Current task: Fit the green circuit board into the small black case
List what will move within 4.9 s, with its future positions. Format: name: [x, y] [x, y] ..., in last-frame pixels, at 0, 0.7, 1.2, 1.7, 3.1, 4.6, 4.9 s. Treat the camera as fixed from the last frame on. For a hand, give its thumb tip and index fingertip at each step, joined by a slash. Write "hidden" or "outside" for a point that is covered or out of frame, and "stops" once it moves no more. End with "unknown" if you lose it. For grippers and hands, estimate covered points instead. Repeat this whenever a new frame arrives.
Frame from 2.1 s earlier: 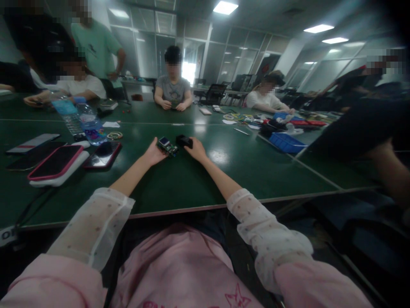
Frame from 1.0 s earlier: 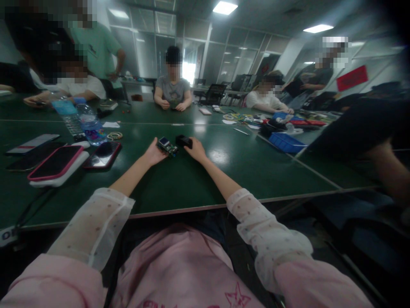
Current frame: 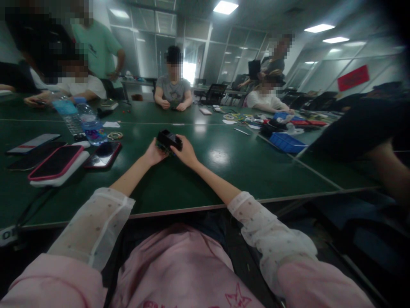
right hand: [171, 146]/[174, 135] [172, 148]/[175, 136] [171, 144]/[176, 134] [171, 147]/[175, 137] [171, 155]/[173, 144] stops

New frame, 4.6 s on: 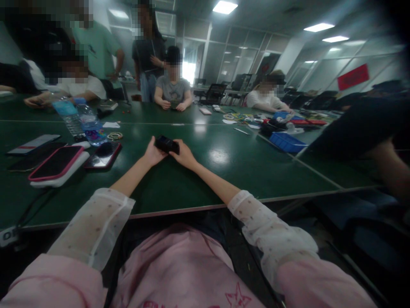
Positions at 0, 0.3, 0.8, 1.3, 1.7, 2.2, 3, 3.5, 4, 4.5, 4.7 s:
small black case: [167, 145] [168, 144] [168, 144] [168, 144] [170, 141] [197, 129] [195, 139] [195, 139] [187, 131] [170, 143] [170, 143]
right hand: [171, 153]/[172, 142] [171, 152]/[174, 142] [171, 152]/[173, 141] [171, 152]/[174, 143] [171, 149]/[176, 139] [196, 136]/[202, 129] [195, 143]/[202, 136] [195, 144]/[200, 138] [186, 138]/[192, 131] [171, 151]/[175, 141] [171, 153]/[174, 142]

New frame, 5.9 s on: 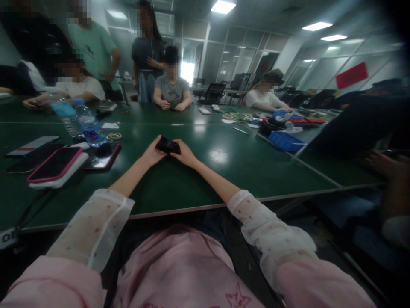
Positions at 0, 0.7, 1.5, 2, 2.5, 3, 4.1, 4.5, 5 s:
small black case: [168, 145] [168, 145] [168, 145] [169, 145] [194, 129] [193, 140] [172, 137] [169, 143] [168, 146]
right hand: [171, 154]/[172, 143] [170, 154]/[171, 142] [170, 153]/[171, 142] [172, 153]/[173, 142] [193, 134]/[198, 128] [193, 144]/[198, 137] [172, 144]/[177, 134] [171, 152]/[172, 142] [170, 154]/[171, 143]

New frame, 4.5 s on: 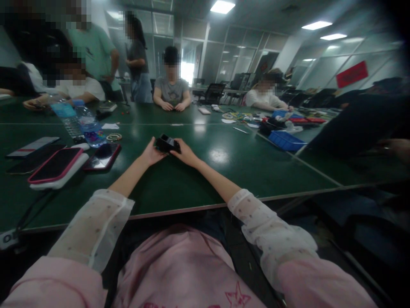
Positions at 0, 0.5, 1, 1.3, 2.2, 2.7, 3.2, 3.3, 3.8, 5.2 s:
green circuit board: [163, 149] hidden hidden hidden hidden hidden hidden hidden hidden [171, 147]
small black case: [168, 143] [168, 146] [168, 145] [167, 146] [168, 145] [171, 144] [173, 145] [172, 145] [171, 146] [193, 139]
left hand: [154, 137]/[165, 141] [159, 135]/[166, 139] [160, 138]/[164, 139] [160, 138]/[163, 139] [159, 137]/[165, 139] [158, 135]/[167, 138] [161, 135]/[167, 142] [159, 135]/[166, 143] [159, 139]/[165, 145] [162, 142]/[166, 144]
right hand: [170, 152]/[172, 142] [170, 155]/[171, 143] [169, 154]/[171, 142] [170, 155]/[171, 142] [171, 154]/[171, 142] [172, 152]/[174, 142] [174, 152]/[174, 141] [175, 152]/[174, 141] [173, 154]/[174, 143] [194, 143]/[199, 137]

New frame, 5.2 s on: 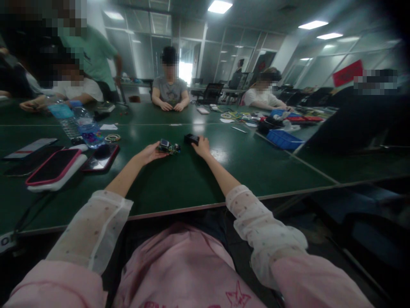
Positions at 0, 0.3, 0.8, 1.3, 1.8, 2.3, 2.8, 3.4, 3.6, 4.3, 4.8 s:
small black case: [192, 139] [191, 139] [191, 139] [191, 138] [174, 138] [168, 146] stops
right hand: [192, 143]/[197, 137] [193, 144]/[197, 137] [192, 144]/[198, 136] [192, 142]/[197, 135] [174, 144]/[177, 135] [171, 154]/[172, 144] stops

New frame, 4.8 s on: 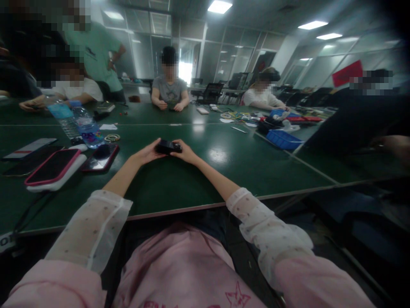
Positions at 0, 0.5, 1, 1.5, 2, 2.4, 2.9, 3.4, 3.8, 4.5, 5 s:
small black case: [168, 146] [167, 146] [168, 146] [166, 148] [168, 147] [168, 147] [166, 146] [166, 144] [166, 143] [167, 140] [169, 137]
left hand: [160, 140]/[164, 142] [160, 140]/[164, 141] [160, 139]/[165, 142] [160, 141]/[165, 143] [157, 140]/[165, 146] [156, 139]/[166, 145] [146, 139]/[161, 141] stops
right hand: [171, 154]/[172, 144] [174, 144]/[175, 141] [174, 144]/[175, 143] [171, 146]/[171, 144] [169, 154]/[171, 144] [169, 154]/[172, 144] [165, 152]/[170, 143] [165, 150]/[169, 142] [165, 149]/[170, 141] [166, 146]/[171, 138] [168, 142]/[174, 135]

